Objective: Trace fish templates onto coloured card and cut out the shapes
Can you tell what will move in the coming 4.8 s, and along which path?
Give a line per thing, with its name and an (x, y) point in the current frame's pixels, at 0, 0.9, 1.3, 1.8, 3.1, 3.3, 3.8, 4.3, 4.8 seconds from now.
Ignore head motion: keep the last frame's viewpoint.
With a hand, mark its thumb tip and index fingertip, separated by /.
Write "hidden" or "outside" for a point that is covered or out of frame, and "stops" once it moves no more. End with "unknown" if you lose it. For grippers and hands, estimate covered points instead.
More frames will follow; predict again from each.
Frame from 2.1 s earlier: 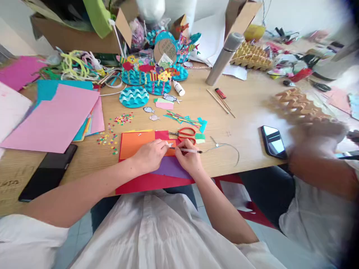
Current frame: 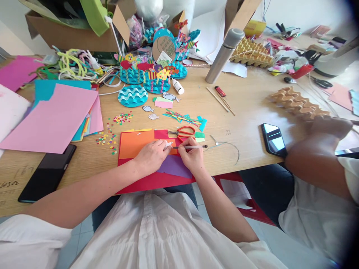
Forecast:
white pen: (190, 147) (190, 147) (190, 147) (191, 147) (180, 150) (180, 151) (180, 150) (196, 146) (194, 143)
white paper fish template: (168, 145) (168, 145) (168, 145) (168, 145) (163, 145) (162, 145) (162, 143) (173, 133) (171, 132)
left hand: (164, 152)/(169, 148) (164, 152)/(170, 148) (164, 152)/(170, 148) (164, 152)/(170, 147) (153, 148)/(166, 138) (153, 148)/(165, 137) (149, 144)/(159, 130) (142, 143)/(144, 129) (134, 144)/(137, 132)
right hand: (180, 147)/(182, 150) (180, 145)/(181, 148) (179, 145)/(181, 148) (181, 147)/(182, 150) (173, 147)/(171, 140) (173, 146)/(170, 140) (174, 146)/(170, 141) (183, 140)/(186, 136) (181, 137)/(183, 133)

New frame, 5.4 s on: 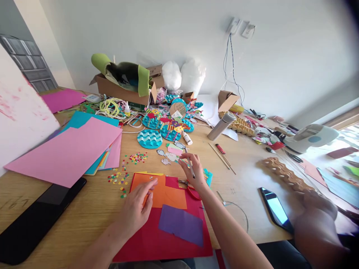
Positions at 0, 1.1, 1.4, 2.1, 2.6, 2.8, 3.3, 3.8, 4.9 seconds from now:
white pen: (190, 166) (208, 212) (202, 232) (201, 232) (201, 233) (201, 232) (189, 201) (183, 186) (179, 215)
white paper fish template: (172, 157) (180, 151) stops
purple card: (181, 224) (181, 224) (181, 224) (180, 224) (179, 223) (179, 227) (167, 199) (159, 191) (158, 191)
left hand: (150, 194)/(158, 181) (151, 194)/(158, 184) (152, 196)/(160, 185) (154, 198)/(159, 194) (154, 198)/(159, 194) (154, 198)/(160, 194) (154, 193)/(154, 180) (144, 188)/(146, 176) (143, 186)/(146, 174)
right hand: (181, 162)/(181, 158) (195, 205)/(194, 193) (187, 227)/(188, 212) (188, 234)/(188, 213) (192, 229)/(187, 216) (196, 222)/(188, 216) (183, 196)/(177, 191) (176, 185)/(174, 178) (172, 204)/(166, 200)

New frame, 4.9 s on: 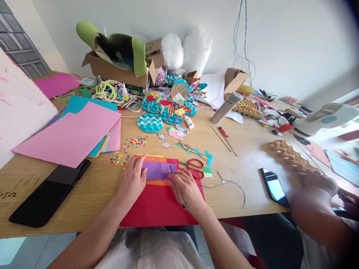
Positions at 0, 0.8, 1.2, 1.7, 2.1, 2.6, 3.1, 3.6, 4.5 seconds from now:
white pen: (178, 191) (177, 190) (203, 171) (182, 173) (187, 164) (193, 153) (198, 142) (180, 167) (194, 159)
white paper fish template: (181, 134) (181, 134) (181, 134) (181, 134) (181, 134) (182, 133) (180, 141) (168, 169) (169, 169)
left hand: (144, 167)/(146, 156) (161, 182)/(165, 177) (160, 182)/(165, 177) (158, 179)/(162, 173) (157, 178)/(162, 174) (157, 178)/(162, 174) (158, 178)/(162, 174) (159, 179)/(165, 171) (162, 181)/(165, 173)
right hand: (172, 182)/(167, 179) (172, 180)/(166, 180) (192, 160)/(188, 162) (172, 178)/(171, 170) (182, 135)/(182, 133) (184, 136)/(184, 130) (183, 143)/(184, 139) (173, 169)/(171, 168) (187, 154)/(183, 152)

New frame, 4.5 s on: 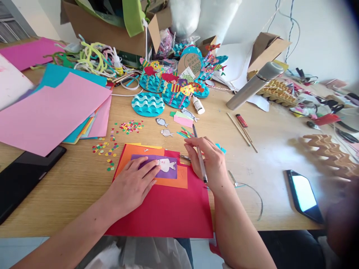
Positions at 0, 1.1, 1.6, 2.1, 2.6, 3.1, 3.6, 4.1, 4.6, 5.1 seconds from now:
white pen: (200, 155) (185, 169) (185, 168) (201, 152) (178, 146) (173, 148) (176, 147) (181, 145) (183, 144) (186, 144)
left hand: (154, 178)/(160, 168) (155, 180)/(162, 167) (158, 183)/(165, 168) (158, 182)/(165, 168) (158, 182)/(165, 168) (158, 182)/(165, 168) (158, 182)/(165, 168) (161, 184)/(165, 168) (167, 181)/(167, 170) (167, 180)/(169, 169)
right hand: (189, 147)/(184, 144) (181, 164)/(173, 166) (181, 163)/(173, 165) (186, 145)/(182, 144) (167, 147)/(169, 153) (162, 151)/(164, 155) (165, 150)/(167, 154) (171, 148)/(173, 153) (174, 147)/(175, 153) (177, 147)/(178, 153)

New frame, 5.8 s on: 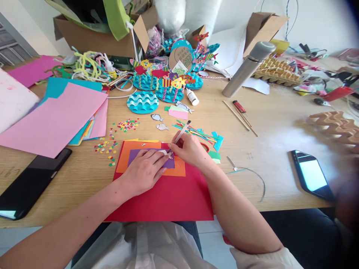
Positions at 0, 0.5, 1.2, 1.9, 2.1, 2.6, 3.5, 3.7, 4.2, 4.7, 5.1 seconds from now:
white pen: (179, 135) (182, 134) (190, 141) (192, 142) (192, 142) (191, 143) (197, 142) (186, 153) (172, 161) (172, 162) (178, 161)
left hand: (165, 168)/(170, 157) (165, 167)/(169, 158) (165, 167)/(168, 158) (165, 167)/(168, 158) (165, 166)/(169, 158) (166, 167)/(169, 158) (150, 162)/(167, 148) (149, 157)/(164, 140) (149, 154)/(164, 141) (150, 157)/(163, 146) (147, 161)/(162, 158)
right hand: (171, 144)/(173, 146) (176, 142)/(178, 145) (178, 145)/(180, 149) (179, 146)/(182, 149) (179, 145)/(182, 150) (178, 147)/(182, 151) (177, 146)/(182, 150) (169, 155)/(173, 158) (160, 161)/(160, 163) (160, 162)/(160, 164) (166, 162)/(166, 164)

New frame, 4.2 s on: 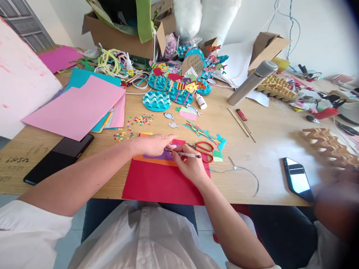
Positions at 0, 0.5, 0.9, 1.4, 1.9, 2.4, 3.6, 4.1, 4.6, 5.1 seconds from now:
white pen: (185, 154) (185, 154) (190, 154) (196, 153) (198, 150) (198, 148) (201, 151) stops
left hand: (163, 147)/(176, 137) (164, 149)/(175, 142) (161, 152)/(174, 151) (162, 154)/(176, 153) (166, 154)/(176, 154) (167, 154)/(176, 155) (170, 153)/(181, 152) stops
right hand: (175, 153)/(174, 154) (174, 153)/(174, 155) (179, 155)/(179, 156) (183, 154)/(185, 157) (186, 151)/(188, 153) (187, 149)/(188, 152) (189, 150)/(191, 154) stops

